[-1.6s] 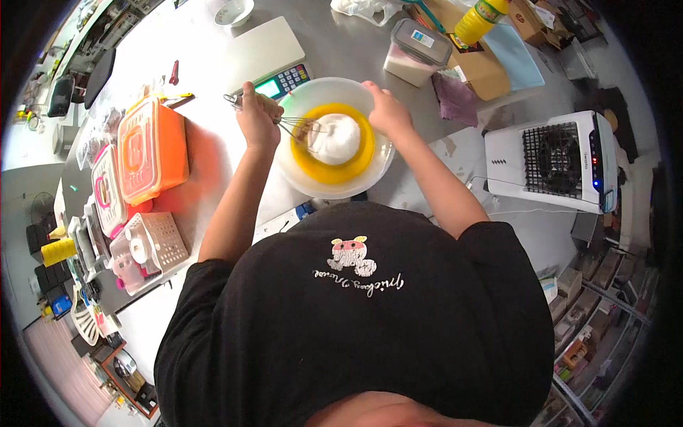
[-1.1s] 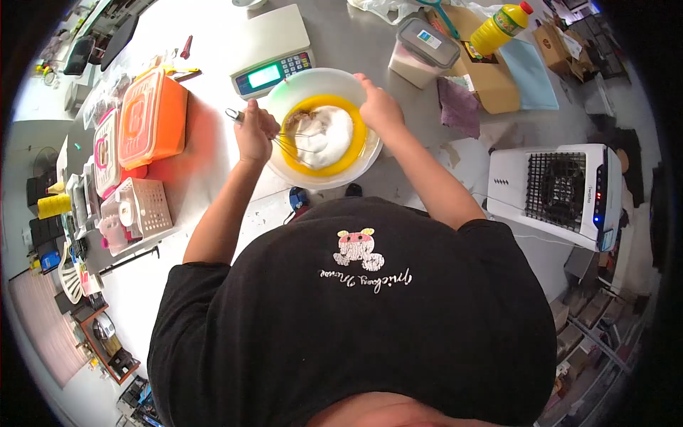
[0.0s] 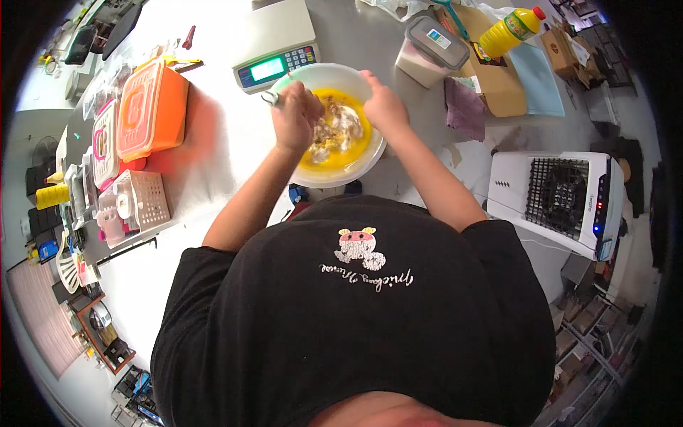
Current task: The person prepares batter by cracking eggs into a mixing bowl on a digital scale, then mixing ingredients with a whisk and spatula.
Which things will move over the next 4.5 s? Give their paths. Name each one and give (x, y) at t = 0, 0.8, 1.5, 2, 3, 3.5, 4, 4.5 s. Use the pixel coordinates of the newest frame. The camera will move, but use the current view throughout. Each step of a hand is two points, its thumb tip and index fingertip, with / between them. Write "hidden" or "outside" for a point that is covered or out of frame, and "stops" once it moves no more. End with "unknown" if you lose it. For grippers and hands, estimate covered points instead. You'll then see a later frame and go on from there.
metal whisk: (300, 112) (278, 118) (277, 92) (287, 84) (276, 82) (302, 89) (301, 101) (278, 100)
left hand: (294, 83)/(299, 107) (270, 90)/(266, 109) (279, 54)/(281, 70) (289, 51)/(290, 69) (270, 49)/(271, 67) (289, 57)/(293, 73) (300, 72)/(296, 87) (284, 69)/(278, 83)
right hand: (375, 102)/(366, 74) (376, 100)/(367, 73) (374, 96)/(364, 74) (371, 97)/(363, 75) (373, 95)/(364, 72) (374, 94)/(365, 72) (369, 96)/(360, 72) (363, 99)/(351, 77)

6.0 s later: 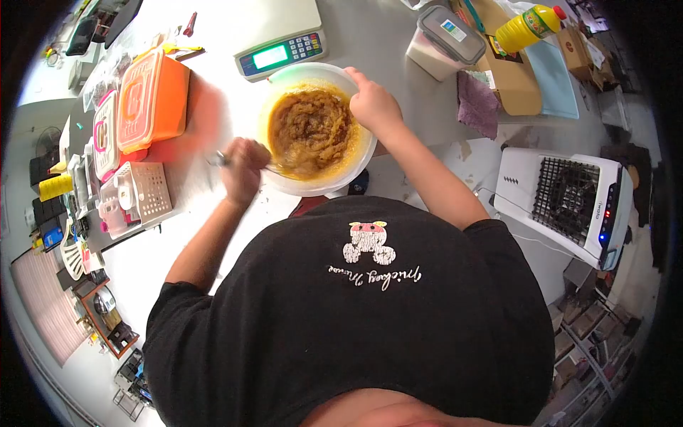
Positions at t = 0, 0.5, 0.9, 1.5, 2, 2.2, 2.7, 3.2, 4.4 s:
large white plastic mixing bowl: (315, 129) (312, 132) (312, 137) (301, 138) (296, 139) (293, 136) (277, 132) (270, 131) (256, 131)
metal whisk: (261, 167) (267, 121) (266, 104) (276, 95) (261, 110) (269, 91) (237, 108) (200, 152) (246, 99)
left hand: (245, 142)/(245, 160) (259, 95)/(259, 109) (278, 75)/(274, 91) (267, 65)/(275, 76) (273, 71)/(267, 87) (269, 63)/(271, 77) (247, 76)/(243, 93) (210, 126)/(210, 144) (259, 67)/(253, 81)
right hand: (362, 96)/(351, 71) (364, 97)/(352, 72) (358, 97)/(344, 73) (344, 98)/(328, 75) (340, 99)/(327, 77) (336, 99)/(324, 74) (320, 102)/(315, 77) (320, 107)/(316, 79) (300, 106)/(295, 80)

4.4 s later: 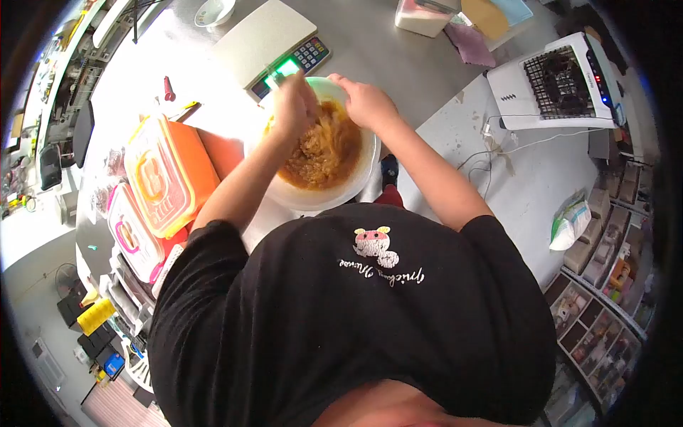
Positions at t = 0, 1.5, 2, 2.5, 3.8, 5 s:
large white plastic mixing bowl: (314, 144) (283, 162) (252, 166) stops
metal whisk: (303, 109) (239, 132) (239, 188) (228, 194) stops
small white ceramic bowl: (215, 12) (215, 12) (215, 12) (215, 12) (317, 69) (353, 56)
left hand: (301, 74)/(301, 91) (209, 103)/(217, 119) (227, 182)/(232, 186) (126, 146)/(117, 143) (294, 69)/(288, 70) (357, 38)/(362, 43)
right hand: (354, 98)/(334, 79) (314, 115)/(295, 96) (279, 87)/(270, 66) (279, 75)/(249, 80) outside (381, 54)/(352, 26)

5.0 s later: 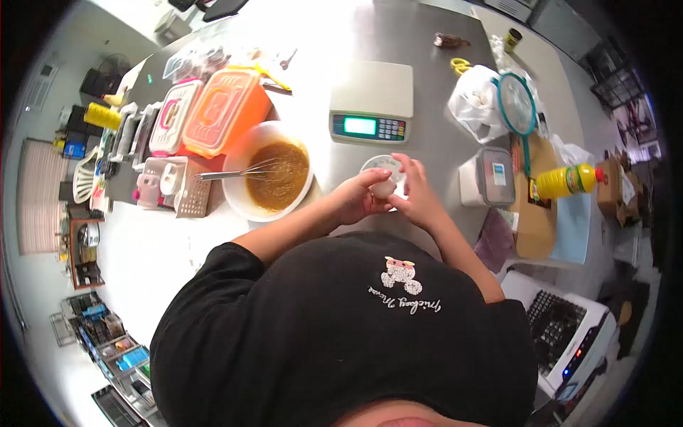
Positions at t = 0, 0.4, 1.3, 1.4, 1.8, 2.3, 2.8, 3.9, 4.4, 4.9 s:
white egg: (382, 187) (301, 172) (167, 196) (168, 198) (168, 195) (175, 193) (175, 194) (319, 179) (388, 188) (384, 185)
orange lidded plastic box: (226, 112) (226, 112) (222, 115) (221, 112) (262, 44) (371, 34) (361, 44) stops
dark-handled knife: (274, 89) (274, 89) (274, 89) (274, 89) (274, 89) (274, 89) hidden (388, 172) (409, 201) (403, 194)
left hand: (385, 172)/(391, 177) (310, 150)/(316, 148) (164, 179)/(170, 175) (164, 182)/(170, 179) (165, 179)/(170, 175) (173, 180)/(175, 178) (169, 198)/(174, 185) (308, 189)/(327, 168) (384, 193)/(389, 189) (379, 187)/(384, 187)
right hand: (394, 196)/(395, 161) (394, 178)/(389, 163) (214, 97)/(210, 92) (219, 98)/(214, 95) (273, 6)/(270, 3) (366, 18)/(370, 11) (269, 84)/(270, 82) (393, 211)/(393, 180) (416, 236)/(414, 212) (419, 226)/(414, 200)

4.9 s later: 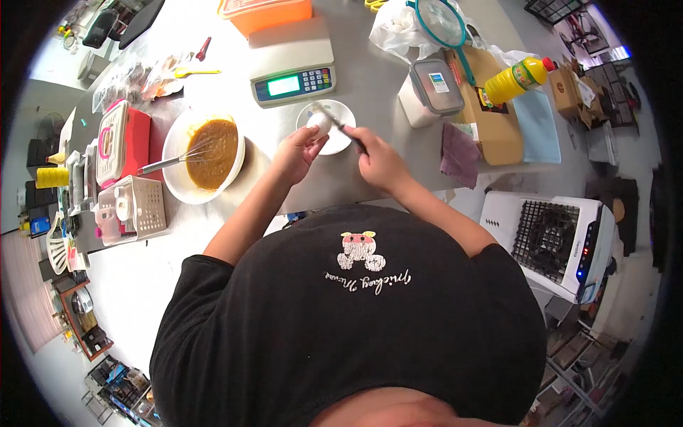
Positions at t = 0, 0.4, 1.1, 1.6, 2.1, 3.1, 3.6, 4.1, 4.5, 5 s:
dark-handled knife: (339, 126) (338, 117) (359, 118) (345, 84) (333, 84) (334, 85) (327, 78) (343, 78) (344, 76) (346, 71)
left hand: (314, 128)/(320, 128) (311, 127)/(316, 126) (313, 128)/(317, 128) (314, 126)/(315, 122) (320, 123)/(317, 121) (316, 126)/(312, 120) (316, 129)/(313, 110) (313, 136)/(309, 116) (317, 136)/(313, 116) (312, 126)/(304, 117)
right hand: (367, 152)/(351, 126) (365, 149)/(351, 122) (380, 149)/(365, 128) (337, 126)/(339, 109) (326, 128)/(334, 115) (335, 124)/(335, 111) (338, 119)/(335, 107) (345, 121)/(342, 105) stops

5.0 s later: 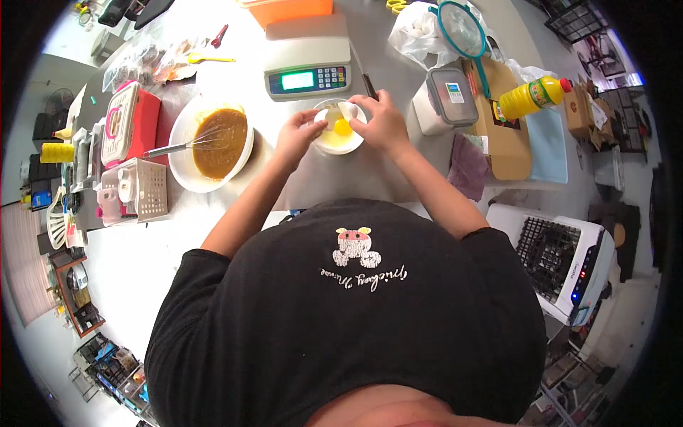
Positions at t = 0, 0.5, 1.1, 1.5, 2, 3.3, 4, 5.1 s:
white egg: (322, 116) (329, 114) (198, 55) (184, 70) hidden hidden hidden hidden
dark-handled knife: (363, 73) (352, 71) (334, 49) (382, 82) (394, 82) (401, 80) stops
white paper tissue: hidden hidden hidden hidden hidden (489, 13) (502, 97) (464, 85)
left hand: (324, 125)/(316, 115) (316, 115)/(329, 113) (186, 62)/(197, 58) (180, 69)/(179, 69) (172, 67)/(174, 70) (250, 115)/(243, 115) (494, 95)/(492, 88) (364, 149)/(363, 138)
right hand: (353, 123)/(353, 104) (340, 123)/(340, 99) (296, 99)/(317, 73) (356, 115)/(365, 97) (377, 104)/(385, 97) (501, 18)/(501, 21) (512, 101)/(517, 84) (453, 93)/(455, 97)

